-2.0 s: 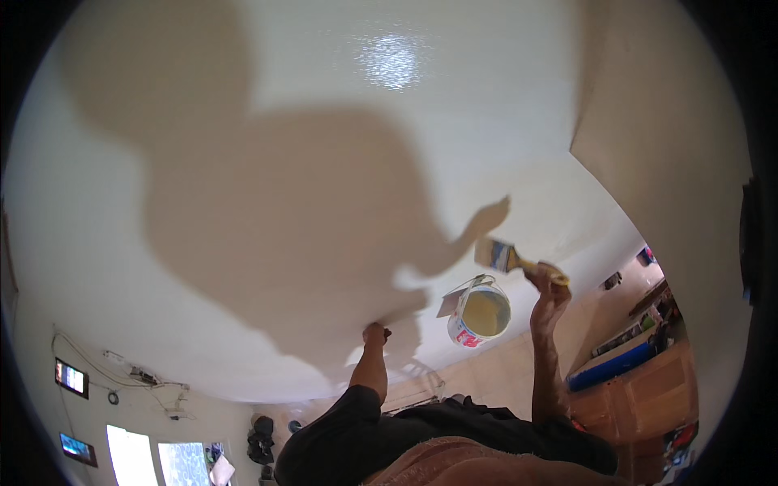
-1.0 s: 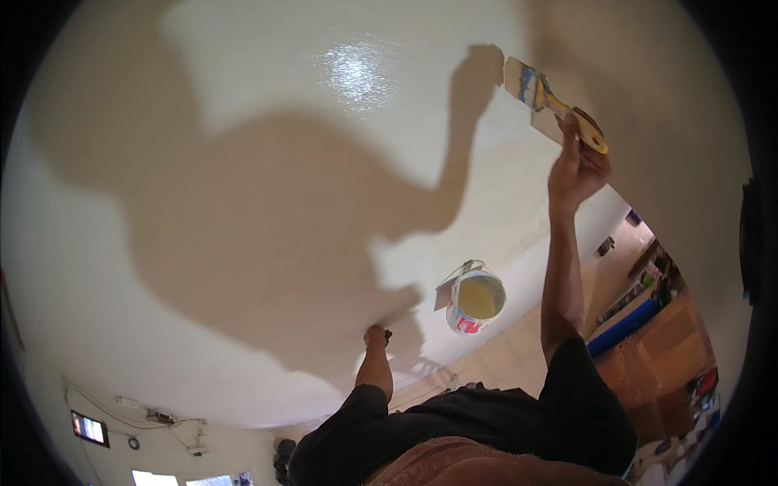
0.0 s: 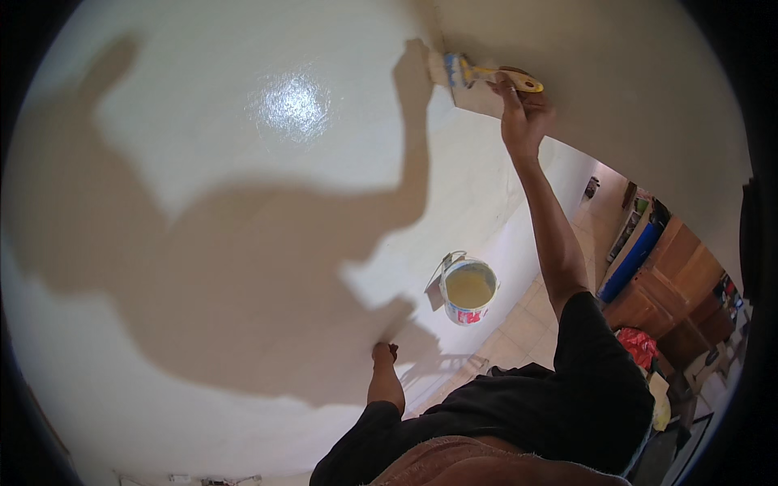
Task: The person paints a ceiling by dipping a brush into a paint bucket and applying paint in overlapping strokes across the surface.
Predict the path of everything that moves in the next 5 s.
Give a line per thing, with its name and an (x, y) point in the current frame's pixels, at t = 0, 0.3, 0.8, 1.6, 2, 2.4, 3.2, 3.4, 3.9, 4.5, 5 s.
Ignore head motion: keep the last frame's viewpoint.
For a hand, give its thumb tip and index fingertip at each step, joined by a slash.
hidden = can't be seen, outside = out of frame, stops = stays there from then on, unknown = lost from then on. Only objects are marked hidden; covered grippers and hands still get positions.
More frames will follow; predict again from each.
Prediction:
yellow-handled paintbrush: (481, 73) (430, 81) (401, 82) (262, 227) (410, 105) (484, 196) (467, 287) (469, 283) (473, 285) (472, 278) (465, 280)
right hand: (502, 78)/(499, 73) (442, 93)/(444, 77) (432, 81)/(425, 76) (284, 259)/(272, 233) (445, 106)/(438, 101) (504, 196)/(504, 192) (466, 287)/(469, 286) (468, 283)/(475, 282) (474, 280)/(476, 282) (477, 278)/(477, 275) (470, 281)/(469, 276)

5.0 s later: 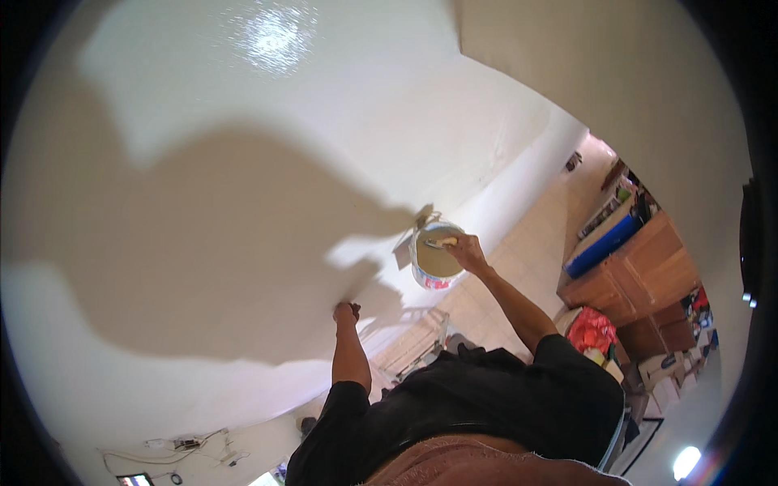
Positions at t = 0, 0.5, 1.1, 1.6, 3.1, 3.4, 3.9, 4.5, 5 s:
yellow-handled paintbrush: (440, 242) (445, 253) (444, 236) (442, 244) (468, 221) (321, 191) (359, 101) (277, 208) (424, 56)
right hand: (445, 244)/(445, 239) (447, 245)/(447, 247) (449, 241)/(449, 236) (444, 246)/(450, 239) (489, 222)/(488, 215) (376, 188)/(375, 168) (394, 113)/(400, 97) (297, 232)/(290, 202) (445, 71)/(447, 60)

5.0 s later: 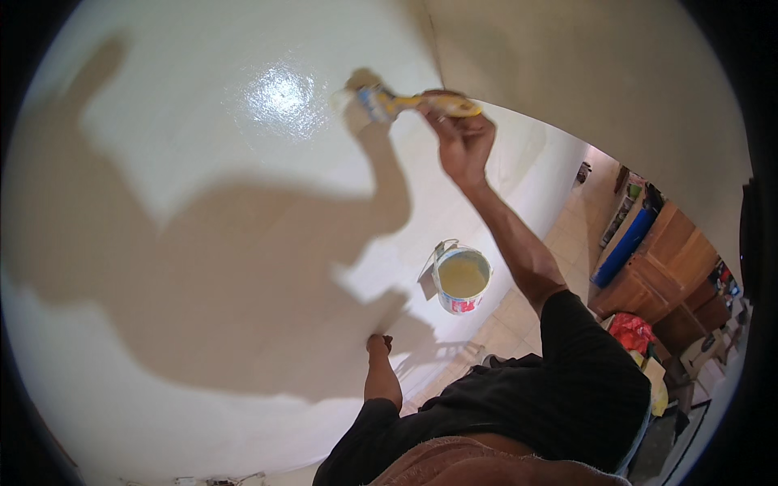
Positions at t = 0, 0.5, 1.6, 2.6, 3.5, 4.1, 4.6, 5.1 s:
yellow-handled paintbrush: (410, 102) (409, 97) (458, 88) (480, 260) (463, 262) (466, 281) (466, 260) (472, 273)
left hand: (376, 332)/(381, 333) (377, 331)/(382, 332) (377, 333)/(382, 333) (374, 341)/(380, 341) (374, 337)/(380, 338) (378, 337)/(385, 337) (391, 325)/(392, 330) (396, 330)/(393, 336)
right hand: (427, 111)/(427, 102) (418, 116)/(422, 97) (464, 101)/(468, 89) (482, 259)/(485, 256) (468, 267)/(466, 261) (464, 276)/(467, 278) (467, 263)/(466, 259) (465, 271)/(467, 270)

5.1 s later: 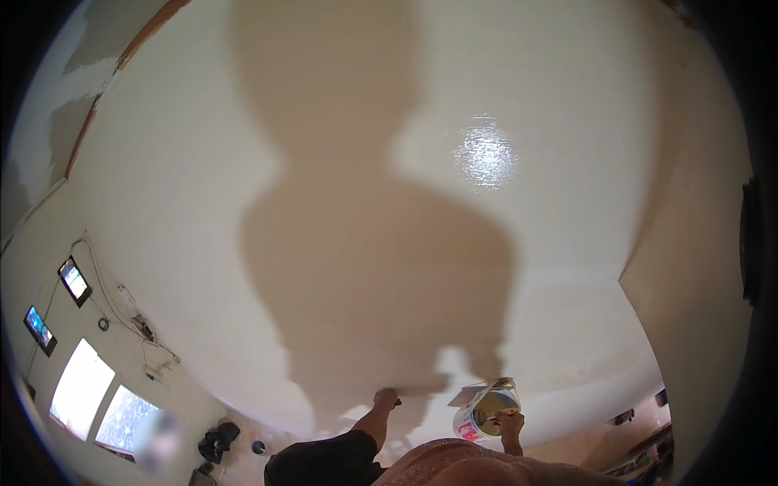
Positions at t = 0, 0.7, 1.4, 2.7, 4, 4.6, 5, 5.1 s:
yellow-handled paintbrush: (500, 418) (505, 405) (502, 404) (497, 416) (591, 307) (462, 313) (631, 311) (635, 306)
left hand: (401, 400)/(393, 401) (382, 390)/(386, 394) (384, 389)/(388, 393) stops
right hand: (497, 412)/(498, 413) (501, 409)/(506, 403) (505, 408)/(508, 405) (502, 413)/(502, 415) (595, 326)/(603, 321) (464, 330)/(477, 323) (626, 321)/(636, 318) (632, 314)/(641, 312)

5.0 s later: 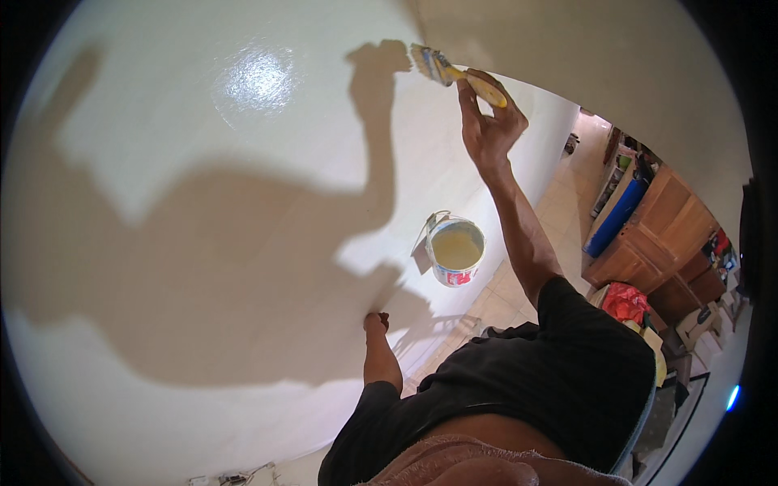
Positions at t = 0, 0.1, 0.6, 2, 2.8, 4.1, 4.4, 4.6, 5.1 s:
yellow-handled paintbrush: (457, 75) (459, 67) (324, 188) (272, 254) (475, 80) (453, 233) (452, 251) (461, 246) (456, 234)
right hand: (461, 87)/(468, 77) (463, 76)/(470, 67) (336, 212)/(332, 194) (294, 274)/(286, 253) (483, 91)/(486, 83) (459, 237)/(456, 231) (459, 244)/(464, 244) (464, 240)/(465, 239) (461, 235)/(458, 229)

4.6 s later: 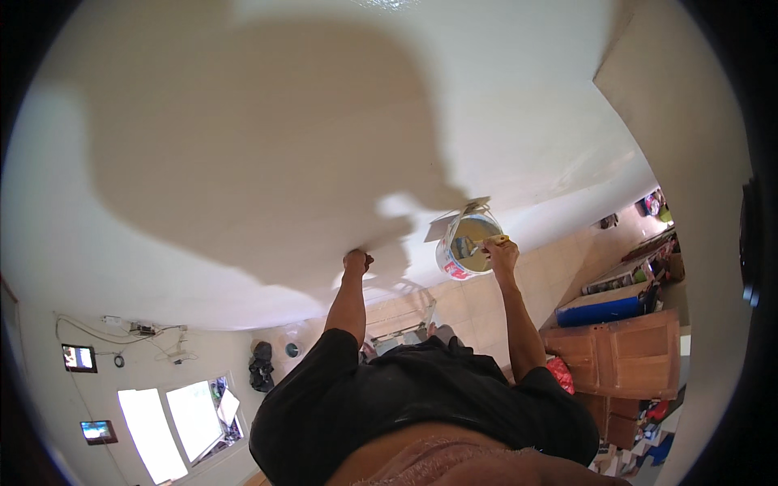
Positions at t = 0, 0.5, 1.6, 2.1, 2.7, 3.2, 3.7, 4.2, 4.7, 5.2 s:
yellow-handled paintbrush: (479, 244) (483, 232) (482, 231) (474, 247) (486, 233) (479, 242) (481, 237) (477, 246) (507, 227) (355, 174)
right hand: (485, 242)/(486, 241) (487, 236)/(488, 229) (484, 236)/(486, 229) (479, 243)/(480, 246) (488, 238)/(491, 233) (481, 242)/(482, 242) (484, 240)/(488, 237) (482, 242)/(483, 246) (517, 233)/(518, 229) (381, 192)/(384, 176)

